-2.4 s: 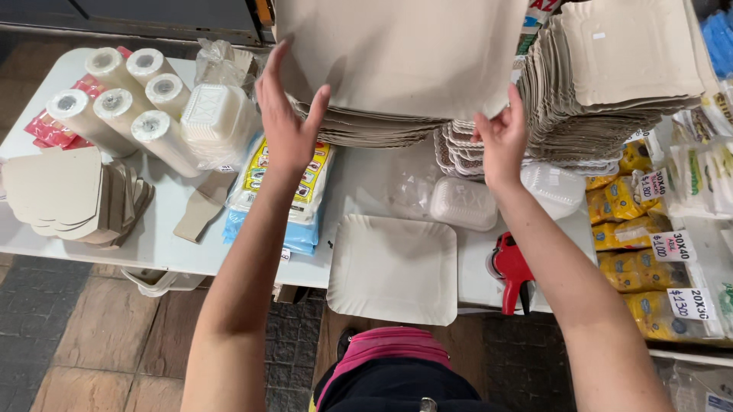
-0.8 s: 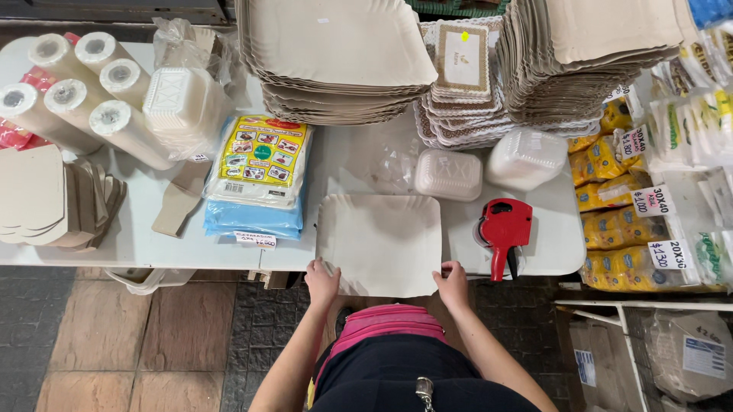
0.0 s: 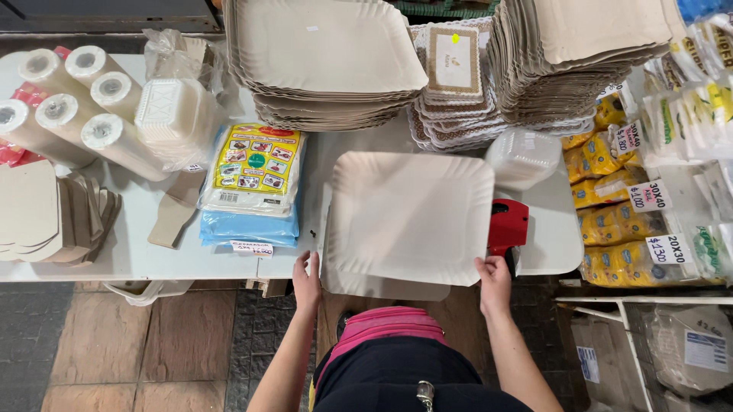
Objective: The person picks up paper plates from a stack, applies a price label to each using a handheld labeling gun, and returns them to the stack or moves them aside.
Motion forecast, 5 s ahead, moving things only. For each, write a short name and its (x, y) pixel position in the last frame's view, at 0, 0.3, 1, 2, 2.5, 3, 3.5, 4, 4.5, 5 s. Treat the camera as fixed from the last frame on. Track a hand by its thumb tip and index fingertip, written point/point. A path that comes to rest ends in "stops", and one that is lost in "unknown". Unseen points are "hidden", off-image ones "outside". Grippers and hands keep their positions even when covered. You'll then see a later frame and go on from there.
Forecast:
beige rectangular paper plate: (409, 217) (423, 180) (370, 179) (360, 184) (376, 184) (392, 165) (405, 184) (405, 186) (390, 170) (348, 172)
red price labeling gun: (506, 228) (506, 228) (506, 228) (500, 225) (502, 222) (579, 251) (459, 229) (421, 226) (505, 271) (526, 233)
left hand: (317, 252)/(309, 252) (382, 267)/(375, 249) (364, 238)/(378, 258) (357, 243)/(372, 263) (366, 247)/(376, 265) (384, 224)/(397, 246) (394, 241)/(390, 242) (396, 240)/(388, 239) (382, 228)/(399, 246) (355, 232)/(370, 249)
right hand: (477, 257)/(484, 257) (502, 232)/(507, 235) (441, 290)/(441, 284) (466, 257)/(487, 247) (485, 248)/(513, 245) (553, 293)/(546, 267) (441, 270)/(444, 247) (427, 261)/(427, 243) (516, 319)/(491, 299) (505, 258)/(534, 254)

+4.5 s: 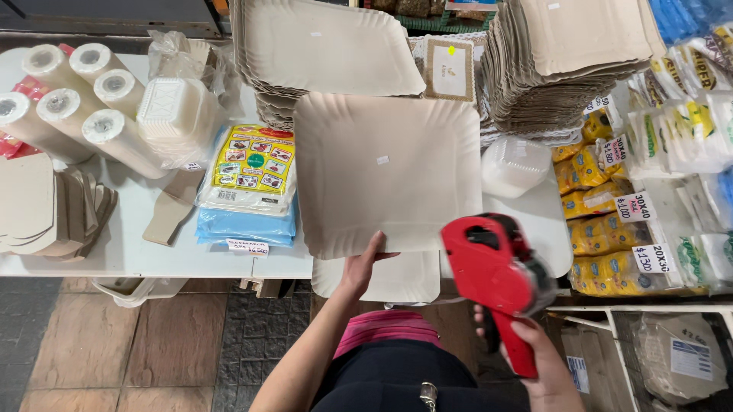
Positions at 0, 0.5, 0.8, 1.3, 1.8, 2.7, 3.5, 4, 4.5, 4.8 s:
beige rectangular paper plate: (388, 175) (348, 176) (340, 188) (383, 190) (328, 42) (337, 45) stops
beige rectangular paper plate: (379, 275) (379, 275) (379, 275) (379, 275) (379, 275) (379, 250) (383, 257) (409, 240) (406, 220) (412, 217)
red price labeling gun: (498, 275) (518, 242) (491, 234) (497, 232) (497, 232) (497, 232) (497, 232) (503, 233) (540, 252) (462, 245)
left hand: (380, 232)/(395, 250) (353, 234)/(367, 252) (346, 246)/(353, 263) (386, 250)/(378, 259) (249, 134)/(212, 119) (334, 246)/(307, 221) (335, 271)/(328, 266) (358, 248)/(355, 246) (353, 234)/(353, 237) (360, 231)/(354, 240)
right hand: (509, 323)/(485, 304) (498, 266)/(526, 263) (480, 258)/(505, 251) (469, 269)/(486, 241) (429, 123)/(446, 94) (437, 231)/(445, 226) (453, 273)/(456, 269) (485, 263)/(512, 261) (506, 298)/(507, 282) (441, 297)/(434, 283)

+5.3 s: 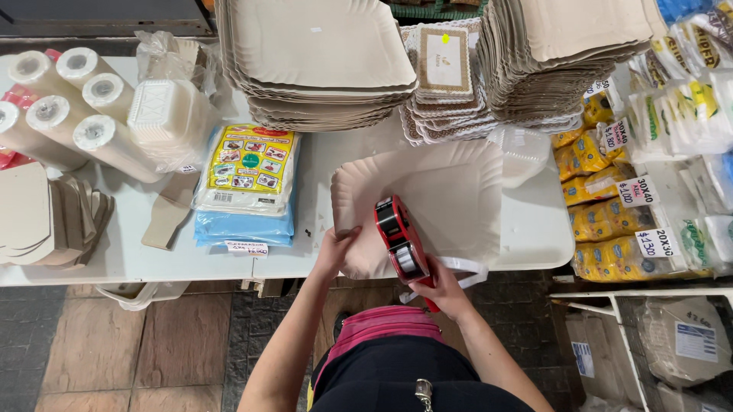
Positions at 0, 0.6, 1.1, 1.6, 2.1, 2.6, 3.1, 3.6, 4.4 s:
beige rectangular paper plate: (419, 208) (419, 202) (396, 208) (367, 239) (379, 225) (366, 136) (293, 41) (304, 36) (305, 38)
red price labeling gun: (402, 244) (458, 269) (503, 249) (493, 229) (466, 236) stops
left hand: (367, 228)/(364, 231) (363, 224)/(365, 224) (348, 231)/(345, 228) (321, 266)/(320, 264) (328, 252)/(327, 252) (289, 158)/(274, 146) (254, 76)/(244, 32) (297, 106)/(292, 79) (286, 109)/(291, 83)
right hand: (405, 283)/(408, 259) (444, 314)/(427, 299) (477, 270)/(475, 272) (479, 252)/(505, 252) (472, 258)/(481, 236) (473, 200)/(476, 200) (395, 86)/(395, 86) (373, 104)/(357, 84) (365, 109)/(355, 86)

